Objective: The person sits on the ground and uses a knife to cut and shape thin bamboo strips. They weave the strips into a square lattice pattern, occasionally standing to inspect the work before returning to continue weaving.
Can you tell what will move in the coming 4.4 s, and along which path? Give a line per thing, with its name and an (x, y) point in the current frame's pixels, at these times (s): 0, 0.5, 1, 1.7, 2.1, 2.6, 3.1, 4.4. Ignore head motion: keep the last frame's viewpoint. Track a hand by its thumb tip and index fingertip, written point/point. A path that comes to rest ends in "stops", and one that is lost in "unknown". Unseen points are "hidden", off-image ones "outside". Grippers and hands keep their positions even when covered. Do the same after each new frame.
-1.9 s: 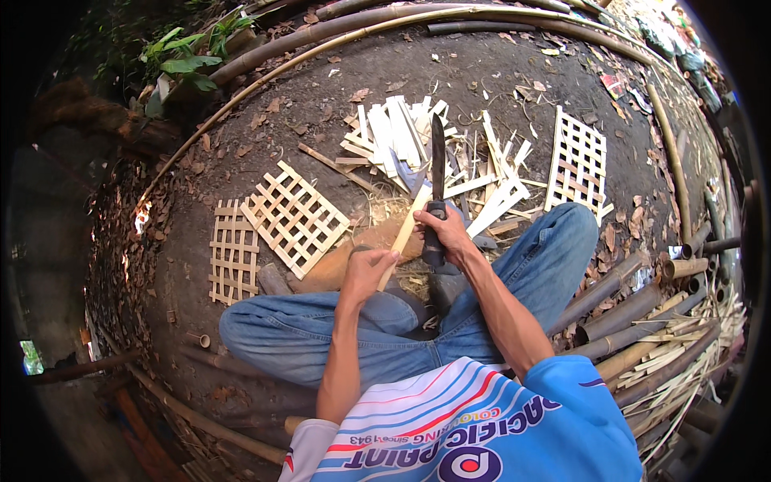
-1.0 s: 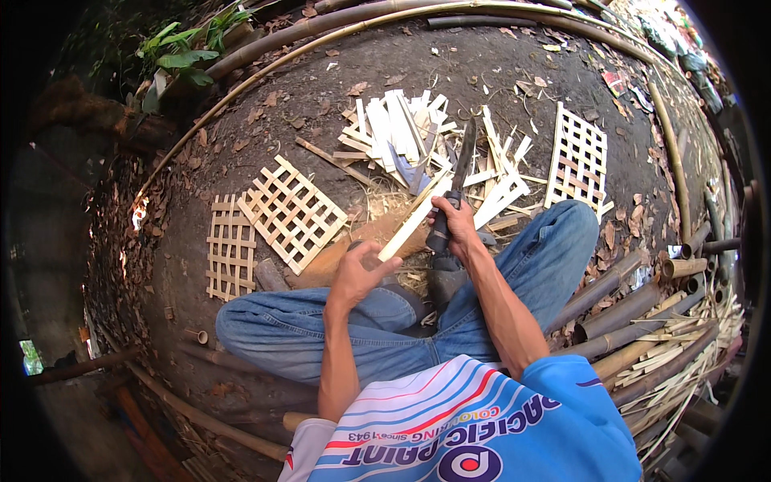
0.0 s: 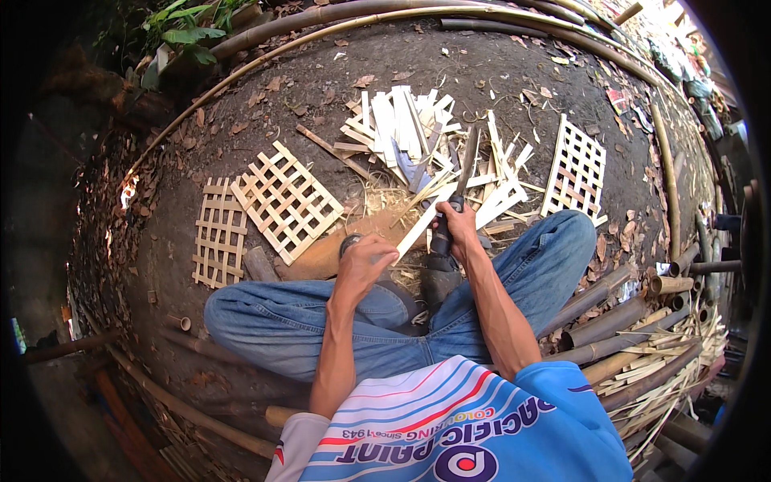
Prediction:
black-handled machete: (460, 190) (457, 190) (464, 184) (436, 198) (392, 146) (410, 101) (304, 158) (152, 129)
pale flat bamboo strip: (423, 224) (419, 228) (424, 220) (411, 244) (405, 207) (415, 141) hidden hidden
woven bamboo lattice panel: (286, 202) (286, 202) (286, 202) (286, 202) (286, 202) (286, 202) (281, 202) (105, 228)
left hand: (395, 257)/(395, 250) (390, 244)/(387, 242) (390, 251)/(389, 263) (316, 269)/(321, 279) (143, 397)/(148, 383) (319, 365)/(305, 362) (342, 368)/(322, 366) (585, 409)/(590, 395)
right hand: (437, 205)/(442, 206) (435, 208)/(439, 207) (439, 204)/(443, 205) (418, 214)/(415, 216) (388, 176)/(395, 175) (406, 109)/(415, 105) (308, 174)/(317, 164) (162, 110)/(158, 107)

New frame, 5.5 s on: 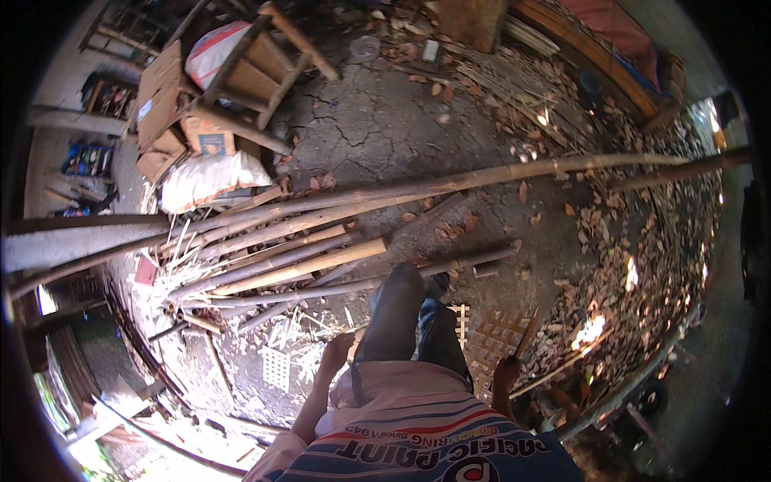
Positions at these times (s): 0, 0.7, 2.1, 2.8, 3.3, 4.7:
black-handled machete: (522, 346) (546, 289) (468, 17) outside outside outside
woven bamboo lattice panel: (496, 343) (521, 286) (439, 10) outside outside outside
left hand: (349, 341)/(352, 338) (368, 287)/(368, 288) (320, 91)/(323, 95) outside outside outside
right hand: (505, 359)/(510, 358) (536, 307)/(538, 311) (461, 26)/(471, 29) outside outside outside

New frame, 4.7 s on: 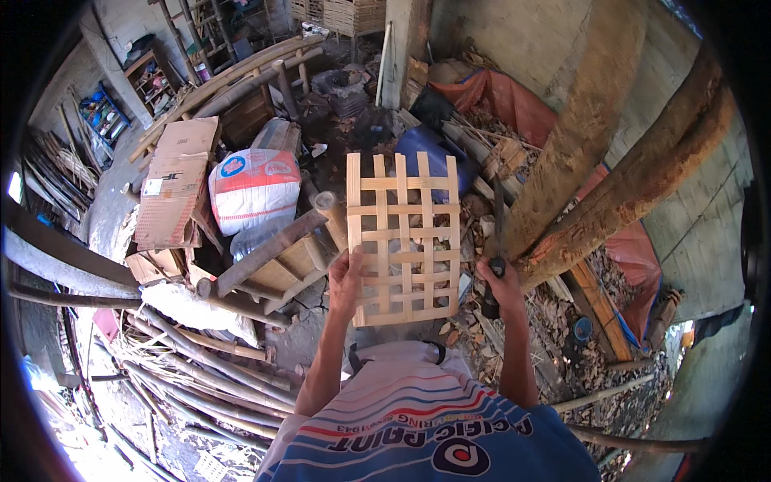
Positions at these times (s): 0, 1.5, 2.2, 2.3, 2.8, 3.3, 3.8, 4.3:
black-handled machete: (498, 241) (471, 265) (467, 267) (465, 266) (451, 234) (448, 237) (451, 242) (457, 253)
woven bamboo lattice panel: (404, 240) (403, 288) (396, 286) (397, 285) (396, 288) (397, 283) (400, 283) (404, 287)
left hand: (359, 250)/(370, 254) (360, 291)/(371, 291) (350, 281)/(358, 287) (350, 281)/(358, 286) (352, 284)/(359, 287) (356, 279)/(362, 281) (360, 275)/(366, 279) (364, 274)/(372, 279)
right hand: (480, 265)/(485, 263) (449, 279)/(448, 282) (447, 283)/(450, 288) (447, 282)/(451, 288) (439, 259)/(443, 259) (439, 257)/(447, 248) (440, 262)/(447, 247) (445, 265)/(452, 258)

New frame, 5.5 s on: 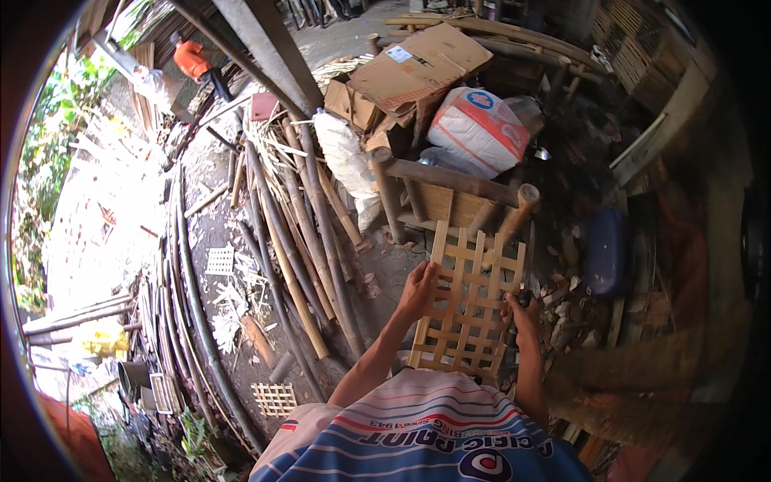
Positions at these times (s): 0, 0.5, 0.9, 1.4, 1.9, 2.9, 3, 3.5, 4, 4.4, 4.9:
black-handled machete: (525, 287) (478, 249) (425, 219) (390, 228) (377, 265) (355, 327) (343, 331) (213, 388) (200, 394) (188, 400) (187, 395)
woven bamboo lattice panel: (467, 301) (425, 276) (383, 257) (316, 327) (358, 412) (312, 434) (296, 434) (226, 413) (195, 380) (183, 387) (183, 384)
left hand: (434, 263)/(444, 271) (380, 243)/(392, 249) (338, 277)/(351, 281) (325, 360)/(333, 355) (370, 428)/(372, 420) (328, 451)/(331, 440) (313, 452)/(317, 441) (233, 425)/(243, 420) (209, 391)/(217, 393) (189, 397)/(195, 399) (188, 393)/(193, 395)
right hand: (510, 294)/(513, 294) (464, 261)/(470, 260) (417, 237)/(422, 236) (393, 250)/(400, 249) (487, 294)/(492, 286) (361, 338)/(373, 323) (349, 342)/(361, 327) (225, 390)/(228, 381) (203, 392)/(203, 383) (199, 359)/(205, 356) (202, 379)/(210, 380)

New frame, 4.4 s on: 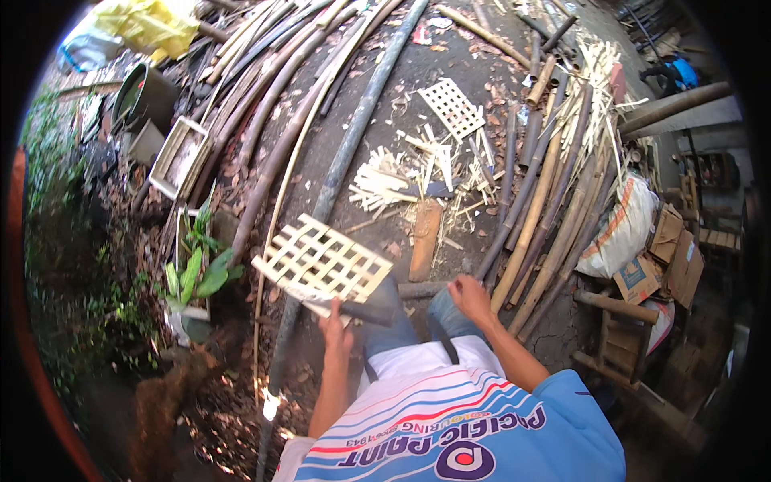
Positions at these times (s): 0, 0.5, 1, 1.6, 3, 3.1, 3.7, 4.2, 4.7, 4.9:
black-handled machete: (335, 305) (317, 278) (375, 251) (432, 221) (438, 207) stops
woven bamboo lattice panel: (323, 264) (314, 245) (388, 216) (454, 207) (462, 203) stops
narrow brown bamboo stick: hidden hidden hidden hidden (384, 175) (384, 175) (384, 172) (388, 170) (408, 162) (421, 166)
left hand: (336, 299)/(330, 296) (321, 275)/(317, 273) (381, 251)/(377, 250) (436, 225)/(432, 224) (366, 207)/(376, 211) (367, 207)/(376, 211) (371, 192)/(369, 202) (368, 184)/(368, 194) stops
right hand: (449, 286)/(456, 286) (436, 323)/(440, 327) (444, 264)/(450, 266) (469, 229)/(469, 227) (402, 199)/(402, 190) (402, 199)/(402, 191) (403, 178)/(408, 173) (397, 181)/(402, 179) (418, 171)/(419, 171) (434, 177)/(438, 176)

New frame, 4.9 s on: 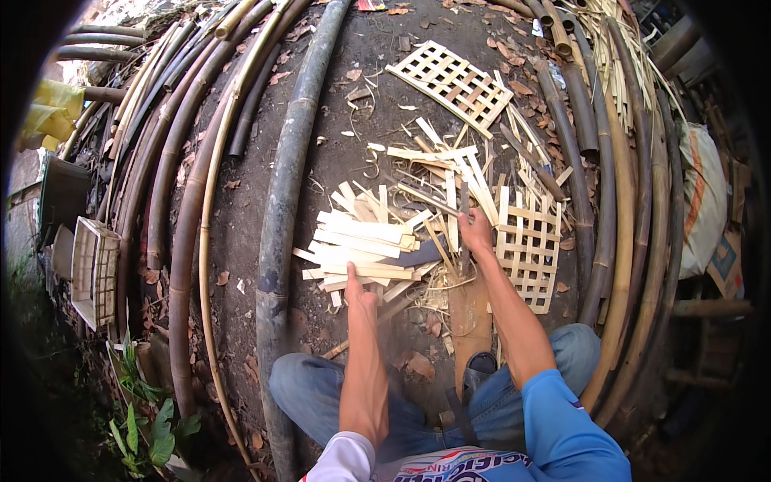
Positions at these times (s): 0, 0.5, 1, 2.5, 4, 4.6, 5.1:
bunch of pale bamboo strips: (360, 248) (365, 248) (359, 254) (355, 254) (356, 256) (355, 257) (380, 238)
blue-bladed hand saw: (428, 252) (425, 257) (455, 274) stops
left hand: (349, 260)/(354, 265) (344, 264)/(352, 268) (342, 272)/(346, 275) (344, 272)/(353, 276) (347, 260)/(356, 258) (348, 257)/(357, 254) (335, 227)/(361, 225)
right hand: (461, 214)/(466, 209) (424, 260)/(425, 265) (463, 269)/(461, 277) (383, 240)/(388, 235) (351, 248)/(380, 233) (341, 252)/(366, 245) (368, 267)/(377, 232)

